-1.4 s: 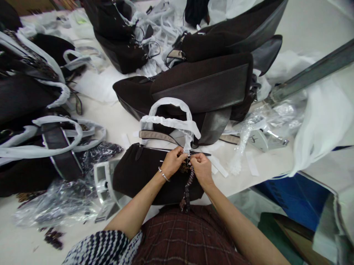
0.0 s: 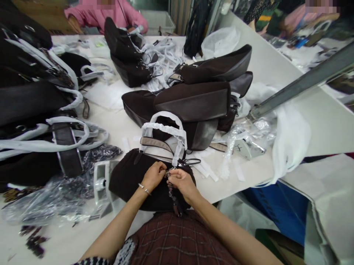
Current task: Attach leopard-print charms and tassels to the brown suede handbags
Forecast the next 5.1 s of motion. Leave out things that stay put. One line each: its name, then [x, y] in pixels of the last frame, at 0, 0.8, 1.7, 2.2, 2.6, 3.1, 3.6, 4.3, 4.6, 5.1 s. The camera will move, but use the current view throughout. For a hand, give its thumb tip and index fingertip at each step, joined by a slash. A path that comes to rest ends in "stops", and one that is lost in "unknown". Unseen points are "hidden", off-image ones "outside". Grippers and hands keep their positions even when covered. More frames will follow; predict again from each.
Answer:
leopard-print charm with braided tassel: [171, 188] [171, 173] [153, 177] [164, 171] stops
clear packet of plastic loop fasteners: [229, 153] [229, 153] [230, 145] [225, 145] [218, 146] [232, 143] [232, 139] [235, 140] [233, 143] [229, 151]
thin plastic loop fastener: hidden hidden hidden hidden hidden hidden [216, 174] [193, 185] [181, 191] [194, 189]
left hand: [165, 169]/[166, 169] [168, 172]/[171, 173] [183, 172]/[187, 168] [211, 181]/[209, 184] [215, 176]/[209, 175] [222, 175]/[218, 180] [221, 171]/[214, 170] [198, 199]/[198, 205] [180, 198]/[181, 205] [194, 192]/[195, 200]
right hand: [168, 178]/[169, 173] [176, 169]/[178, 171] [225, 159]/[227, 163] [221, 168]/[224, 169] [222, 173]/[222, 172] [232, 166]/[229, 165] [229, 163]/[228, 163] [226, 157]/[228, 160] [226, 159]/[231, 155] [196, 185]/[192, 184]

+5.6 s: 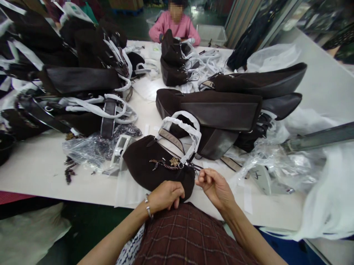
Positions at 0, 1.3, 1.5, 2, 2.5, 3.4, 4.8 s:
leopard-print charm with braided tassel: [169, 164] [174, 164] [174, 165] [177, 166] [178, 162] [178, 169] [176, 171]
thin plastic loop fastener: [195, 171] [180, 170] [180, 170] [180, 169] [180, 165] hidden hidden
left hand: [183, 189]/[182, 195] [177, 173]/[178, 169] [176, 172]/[178, 169] [179, 167]/[179, 169] [179, 164]/[178, 166] [178, 167]/[178, 167] [179, 167]/[178, 168]
right hand: [206, 170]/[207, 181] [181, 173]/[180, 174] [181, 173]/[181, 174] [181, 170]/[182, 172] [183, 166]/[182, 165] [182, 167]/[181, 168] [185, 168]/[183, 170]

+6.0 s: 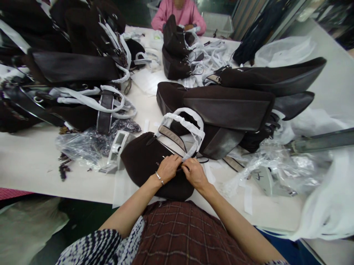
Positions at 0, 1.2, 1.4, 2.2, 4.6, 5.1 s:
left hand: [179, 164]/[181, 165] [179, 165]/[180, 163] [178, 165]/[179, 164] [181, 163]/[184, 158] [196, 165]/[193, 168] [191, 163]/[189, 166]
right hand: [183, 166]/[182, 169] [185, 161]/[188, 160] [187, 154]/[188, 157] [189, 163]/[188, 163] [203, 172]/[203, 174] [199, 164]/[197, 162]

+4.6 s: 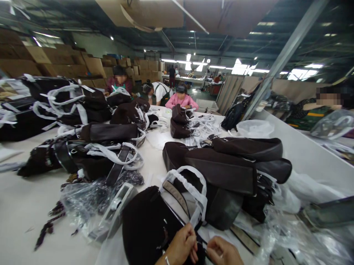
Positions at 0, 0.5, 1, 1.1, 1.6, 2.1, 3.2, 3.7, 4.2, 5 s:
brown suede handbag with white-wrapped handles: [158, 232] [161, 234] [160, 231] [160, 230] [161, 230] [160, 230] hidden [182, 133] [216, 147] hidden
leopard-print charm with braided tassel: hidden hidden hidden hidden hidden hidden [171, 232] [190, 127] hidden hidden
thin plastic loop fastener: [201, 242] [197, 234] [193, 229] [194, 230] [194, 230] [192, 230] hidden hidden hidden hidden
brown suede handbag with long white-wrapped straps: [247, 148] [247, 148] [247, 148] [247, 148] [247, 148] [247, 148] [247, 148] [247, 148] [247, 148] [250, 125]
left hand: [199, 235]/[196, 239] [194, 231]/[191, 236] [193, 232]/[194, 237] [193, 232]/[194, 237] [193, 231]/[193, 237] [192, 232]/[193, 239] [162, 205]/[163, 201] unknown
right hand: [208, 247]/[208, 252] [202, 232]/[200, 229] [196, 232]/[194, 230] [197, 232]/[195, 229] [196, 231]/[194, 228] [194, 231]/[194, 229] unknown

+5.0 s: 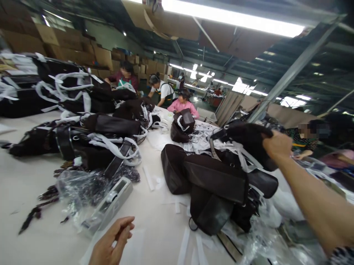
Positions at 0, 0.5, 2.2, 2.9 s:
brown suede handbag with long white-wrapped straps: [248, 141] [236, 143] [160, 213] [160, 213]
clear plastic bag of dark tassels: [88, 190] [88, 190] [108, 186] [116, 180]
brown handbag with leather strap and metal rings: [94, 153] [94, 153] [94, 153] [101, 141]
left hand: [131, 229]/[132, 222] [138, 222]/[145, 211] [90, 178]/[84, 167] [79, 145]/[86, 145]
right hand: [264, 133]/[264, 134] [245, 169]/[230, 168] outside [98, 138]/[105, 138]

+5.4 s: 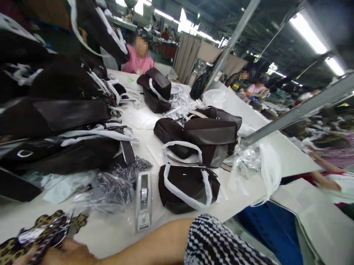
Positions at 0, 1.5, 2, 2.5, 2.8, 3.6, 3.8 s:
brown suede handbag with long white-wrapped straps: [187, 187] [187, 187] [187, 187] [185, 183] [189, 185] [195, 187] [190, 187]
bunch of leopard charms with braided tassels: hidden [213, 161] [221, 165] [222, 168] [229, 165] [250, 168] [250, 168]
leopard-print charm with braided tassel: hidden hidden hidden hidden [224, 171] [239, 177] [232, 183]

